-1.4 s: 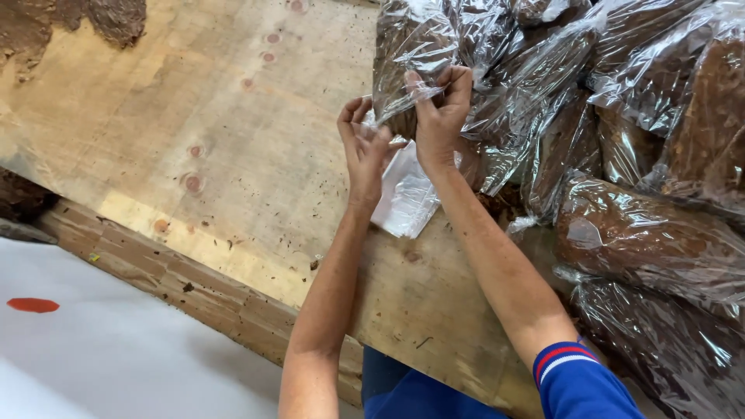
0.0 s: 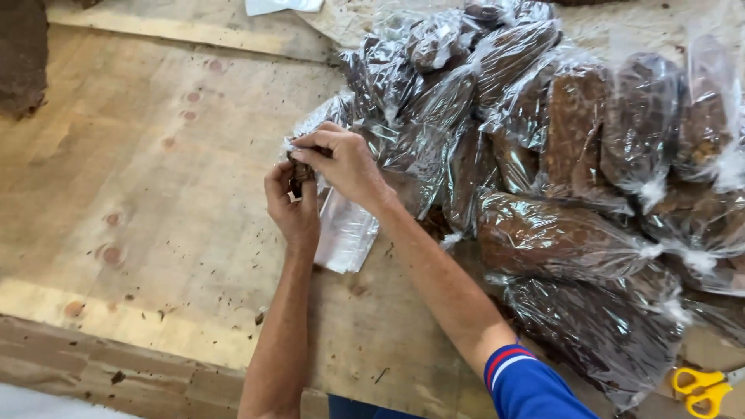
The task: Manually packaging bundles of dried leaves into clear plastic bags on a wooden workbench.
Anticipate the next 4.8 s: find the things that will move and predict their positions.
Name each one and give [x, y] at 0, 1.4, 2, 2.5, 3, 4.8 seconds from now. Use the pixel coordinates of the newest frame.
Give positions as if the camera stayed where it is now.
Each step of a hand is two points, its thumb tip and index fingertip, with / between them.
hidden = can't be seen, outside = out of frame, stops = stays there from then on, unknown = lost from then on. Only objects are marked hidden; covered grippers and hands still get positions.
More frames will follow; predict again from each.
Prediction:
dried leaf bundle in clear plastic bag: [312, 145] [288, 128] [316, 130] [301, 126] [362, 105] [289, 153]
left hand: [305, 174]/[290, 162] [261, 181]/[239, 158] [310, 163]/[286, 138] [300, 150]/[270, 154] [231, 158]/[179, 155] [292, 180]/[286, 178]
right hand: [296, 157]/[292, 141] [327, 111]/[312, 109] [338, 120]/[370, 91] [273, 184]/[296, 140] [338, 116]/[345, 112] unknown

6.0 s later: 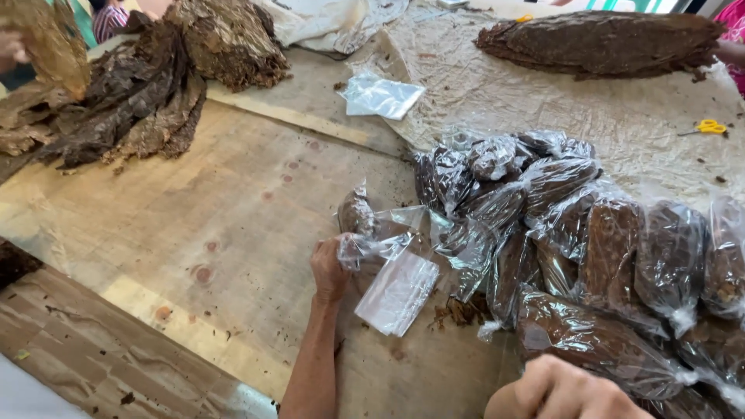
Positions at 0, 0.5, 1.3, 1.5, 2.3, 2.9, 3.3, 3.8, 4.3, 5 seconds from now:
dried leaf bundle in clear plastic bag: [357, 221] [338, 234] [384, 239] [390, 255] [370, 253] [374, 256] [372, 259] [379, 252] [408, 269] [418, 300]
left hand: [352, 242]/[350, 237] [310, 234]/[307, 224] [379, 236]/[364, 225] [401, 257]/[381, 238] [410, 260]/[378, 220] [408, 268]/[381, 224] [404, 266]/[380, 226] [402, 261]/[371, 204] [417, 238]/[414, 223] [442, 219]/[446, 210]

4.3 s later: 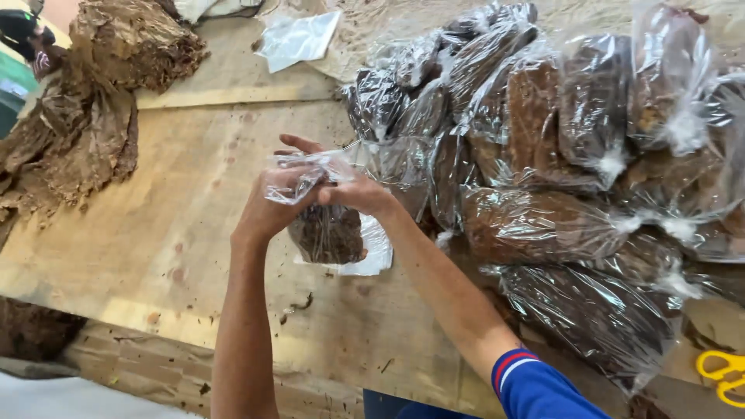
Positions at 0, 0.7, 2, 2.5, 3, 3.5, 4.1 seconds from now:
dried leaf bundle in clear plastic bag: [326, 227] [335, 256] [358, 262] [323, 266] [336, 269] [323, 214] [323, 219]
left hand: [332, 191]/[325, 177] [323, 169]/[322, 158] [303, 187]/[281, 150] [309, 172]/[298, 183] [283, 154]/[257, 140] [349, 213]/[321, 184] [355, 218]/[323, 191]
right hand: [306, 197]/[278, 138] [301, 230]/[295, 234] [324, 239]/[330, 253] [283, 272]/[282, 262] [296, 206]/[322, 220] [345, 161]/[351, 188] [340, 167]/[343, 194]

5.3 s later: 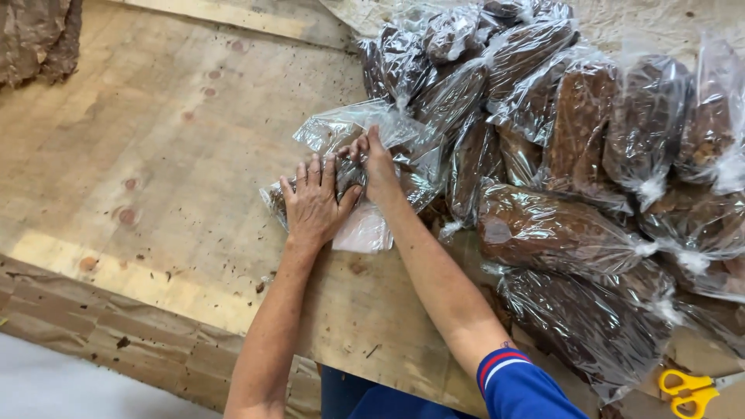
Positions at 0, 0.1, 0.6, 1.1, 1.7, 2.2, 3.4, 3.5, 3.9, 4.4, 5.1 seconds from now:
dried leaf bundle in clear plastic bag: [326, 184] [325, 183] [329, 182] [328, 183] [325, 185] [324, 207] [326, 219] [324, 177] [270, 225] [330, 188] [336, 182]
left hand: [361, 189]/[331, 155] [361, 190]/[332, 158] [362, 190]/[333, 158] [362, 191]/[333, 159] [340, 170]/[306, 134] [352, 167]/[322, 153] [250, 118]/[254, 148] [265, 149]/[280, 153] [352, 185]/[350, 167] [333, 148]/[341, 141] [340, 146]/[333, 135]
right hand: [378, 126]/[367, 152] [381, 125]/[368, 151] [341, 147]/[342, 137] [365, 134]/[353, 140] [356, 126]/[333, 138] [356, 122]/[317, 103] [335, 156]/[344, 144] [352, 130]/[355, 126] [372, 180]/[375, 166] [355, 146]/[338, 137] [336, 134]/[336, 135]

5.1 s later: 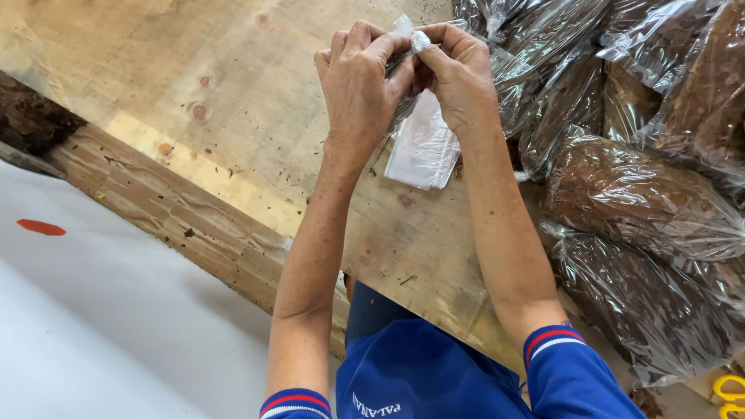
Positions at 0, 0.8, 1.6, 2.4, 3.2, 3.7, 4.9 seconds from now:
dried leaf bundle in clear plastic bag: [402, 99] [396, 91] [386, 88] [413, 97] outside hidden outside
empty clear plastic bag: [482, 49] [482, 49] [482, 49] [482, 49] [482, 49] [453, 17] [299, 85]
left hand: [414, 55]/[408, 41] [409, 47]/[407, 50] [389, 40]/[381, 45] [407, 102]/[387, 33] outside [413, 17]/[401, 23] [351, 52]/[352, 51]
right hand: [412, 42]/[412, 43] [412, 58]/[413, 55] [396, 48]/[396, 17] [441, 28]/[441, 26] [463, 46]/[455, 46] [443, 70]/[445, 61] [370, 108]/[417, 32]

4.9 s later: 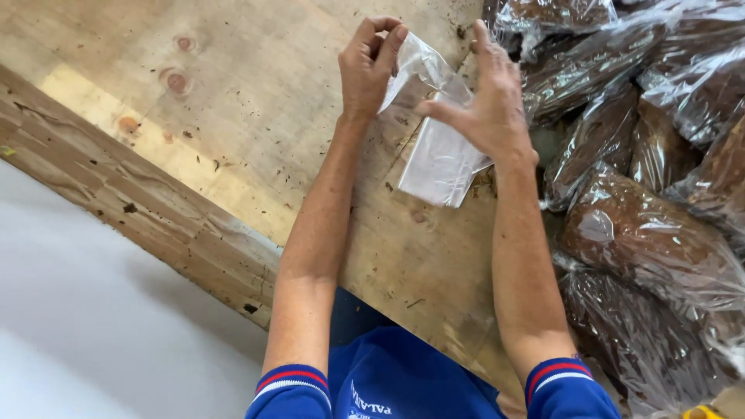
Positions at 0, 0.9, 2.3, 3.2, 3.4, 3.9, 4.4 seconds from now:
empty clear plastic bag: [421, 76] [445, 62] [457, 61] [456, 59] [457, 53] [463, 58] [470, 61]
left hand: [405, 30]/[403, 29] [394, 30]/[393, 27] [451, 47]/[445, 44] [425, 26]/[430, 27] [443, 34]/[447, 35] [452, 39]/[455, 45] [463, 65]/[464, 57]
right hand: [422, 100]/[483, 21] [509, 100]/[521, 78] [491, 45]/[484, 51] [460, 85]/[484, 56] [485, 52]/[475, 63] [462, 72]/[483, 78] [500, 53]/[492, 49]

